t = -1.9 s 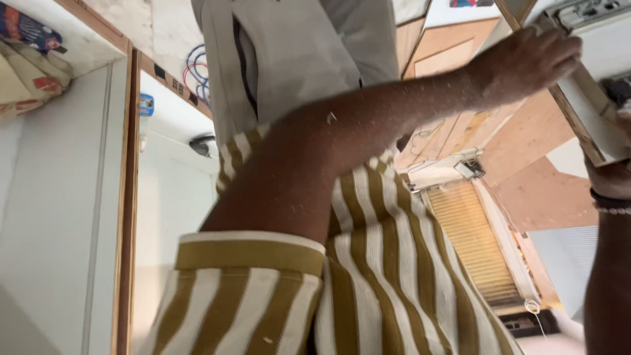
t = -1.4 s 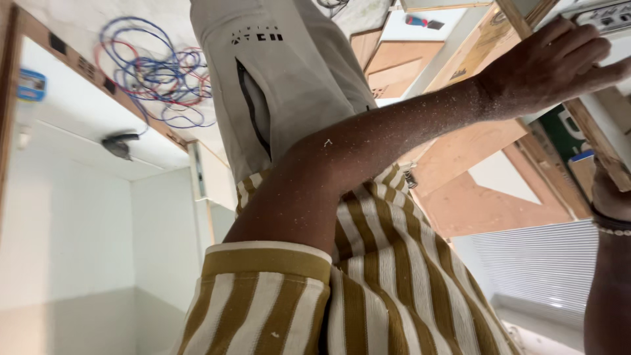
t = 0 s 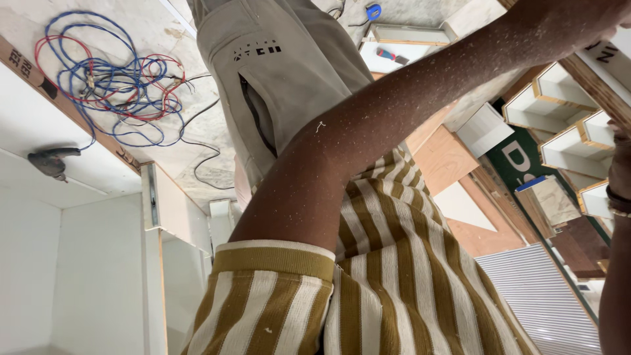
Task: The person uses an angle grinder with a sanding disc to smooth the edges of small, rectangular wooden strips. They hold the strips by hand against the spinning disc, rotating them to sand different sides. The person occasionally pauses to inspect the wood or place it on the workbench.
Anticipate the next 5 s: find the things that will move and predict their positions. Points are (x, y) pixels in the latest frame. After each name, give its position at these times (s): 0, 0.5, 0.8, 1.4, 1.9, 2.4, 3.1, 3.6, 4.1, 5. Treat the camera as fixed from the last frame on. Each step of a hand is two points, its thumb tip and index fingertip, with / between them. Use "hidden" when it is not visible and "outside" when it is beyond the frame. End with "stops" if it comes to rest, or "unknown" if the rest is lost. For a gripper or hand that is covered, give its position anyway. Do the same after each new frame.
thin beige strip with black lettering: (609, 57) (601, 76) (596, 99) (599, 78) (585, 52) hidden hidden hidden hidden hidden
left hand: (623, 31)/outside (601, 36)/(601, 32) (579, 44)/(571, 44) (580, 37)/(570, 31) (586, 48)/(582, 33) unknown
right hand: (605, 122)/(608, 111) (576, 126)/(592, 111) (574, 128)/(609, 111) (593, 104)/outside (511, 134)/(517, 129) unknown

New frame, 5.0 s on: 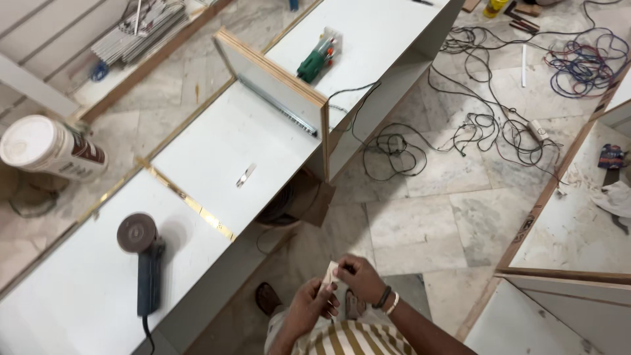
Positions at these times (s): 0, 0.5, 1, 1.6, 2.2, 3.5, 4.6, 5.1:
thin beige strip with black lettering: (329, 279) (133, 290) (133, 280) (114, 279) (22, 309) (6, 267) (13, 271) (3, 269)
blue angle grinder with sanding disc: (146, 262) (124, 261) (128, 261) (96, 261) (13, 290) (1, 269) (10, 268) (4, 274)
left hand: (327, 280)/(331, 290) (162, 279)/(139, 282) (159, 266)/(144, 267) (122, 268)/(129, 269) (1, 296)/(14, 292) outside outside/(3, 252) outside
right hand: (333, 268)/(339, 273) (234, 285)/(239, 283) (221, 276)/(226, 272) (137, 247)/(137, 256) (80, 268)/(87, 263) (69, 245)/(64, 253) (74, 244)/(68, 251) (66, 250)/(64, 258)

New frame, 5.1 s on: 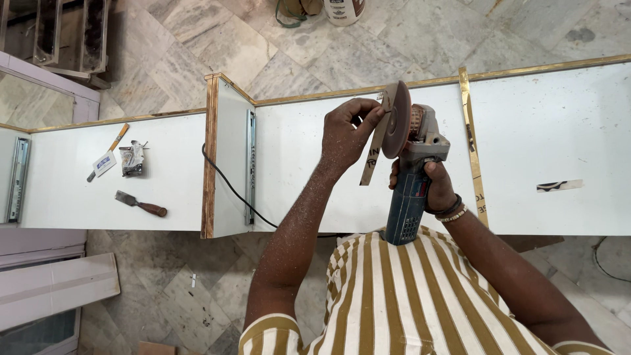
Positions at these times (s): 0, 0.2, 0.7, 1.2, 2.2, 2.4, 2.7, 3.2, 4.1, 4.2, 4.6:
thin beige strip with black lettering: (378, 138) (381, 133) (373, 210) (336, 110) (359, 79) (351, 79) (362, 97) (364, 98) (386, 71) (383, 70) (373, 70)
blue angle grinder with sanding disc: (413, 168) (412, 170) (434, 171) (415, 180) (398, 188) (399, 187) (404, 192) (415, 188) (415, 194) (412, 193) (417, 190)
left hand: (382, 112)/(380, 110) (385, 110)/(382, 108) (368, 206)/(368, 207) (335, 137)/(335, 134) (354, 95)/(353, 90) (349, 97)/(347, 91) (358, 99)/(355, 92) (363, 104)/(361, 97) (378, 100)/(377, 94) (376, 100)/(375, 93) (370, 98)/(369, 93)
right hand: (429, 163)/(399, 154) (426, 163)/(398, 157) (456, 166)/(425, 157) (433, 179)/(404, 167) (411, 187)/(386, 179) (414, 185)/(388, 179) (409, 191)/(389, 182) (419, 192)/(402, 175) (421, 196)/(401, 178) (419, 193)/(399, 178) (425, 193)/(404, 177)

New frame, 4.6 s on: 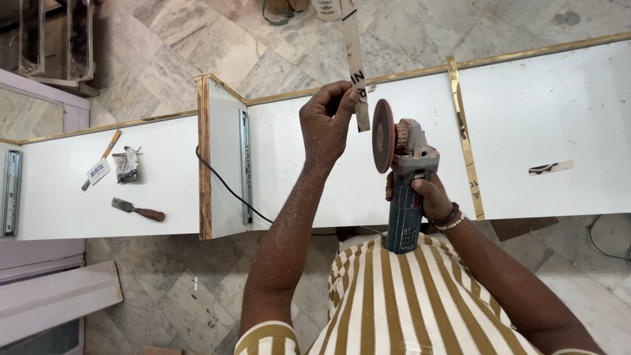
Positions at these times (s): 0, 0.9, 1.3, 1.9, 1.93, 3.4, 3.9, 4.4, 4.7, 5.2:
thin beige strip with black lettering: (355, 63) (433, 203) (417, 184) (402, 202) (403, 202) (576, 309) outside outside outside outside
blue angle grinder with sanding disc: (406, 180) (424, 165) (401, 163) (401, 168) (399, 169) (400, 180) stops
left hand: (354, 92)/(353, 87) (411, 223)/(408, 219) (402, 207)/(399, 203) (391, 208)/(387, 204) (391, 208)/(388, 203) (593, 307)/(594, 301) outside outside outside outside
right hand: (415, 182)/(393, 168) (431, 158)/(411, 159) (428, 154)/(393, 162) (403, 203)/(396, 198) (400, 205)/(395, 199) (582, 304)/(568, 306) outside outside outside outside

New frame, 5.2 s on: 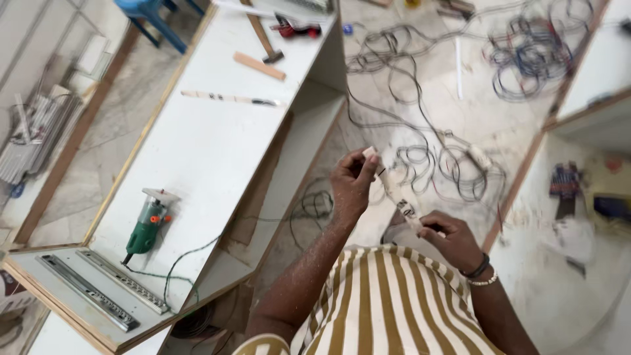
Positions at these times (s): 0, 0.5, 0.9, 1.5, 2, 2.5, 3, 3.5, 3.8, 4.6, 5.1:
thin beige strip with black lettering: (393, 192) (372, 98) (352, 31) outside outside outside outside outside outside outside (342, 14)
left hand: (374, 158)/(373, 156) (341, 78)/(341, 77) (332, 6)/(330, 1) outside outside outside outside outside outside outside outside
right hand: (424, 230)/(422, 228) (409, 116)/(418, 117) (369, 52)/(374, 54) outside outside outside outside outside outside outside (361, 18)/(355, 27)

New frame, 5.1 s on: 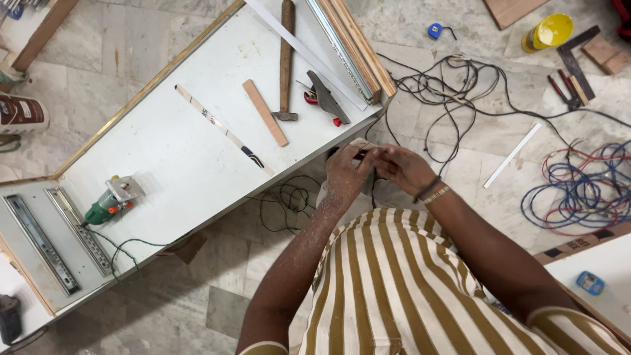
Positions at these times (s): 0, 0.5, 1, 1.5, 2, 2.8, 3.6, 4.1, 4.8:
thin beige strip with black lettering: (366, 147) (373, 111) (376, 101) hidden hidden (376, 103) (370, 95) (381, 96) (390, 79)
left hand: (374, 150)/(368, 146) (374, 115)/(370, 109) (382, 105)/(373, 98) (377, 104)/(376, 92) (376, 95)/(378, 88) (376, 99)/(367, 97) (381, 94)/(366, 94) (390, 91)/(371, 95) (405, 82)/(374, 89)
right hand: (391, 148)/(382, 148) (383, 114)/(376, 121) (381, 106)/(369, 106) (377, 108)/(368, 109) (376, 107)/(366, 113) (378, 106)/(365, 107) (379, 106)/(371, 96) (406, 84)/(377, 89) (404, 78)/(386, 73)

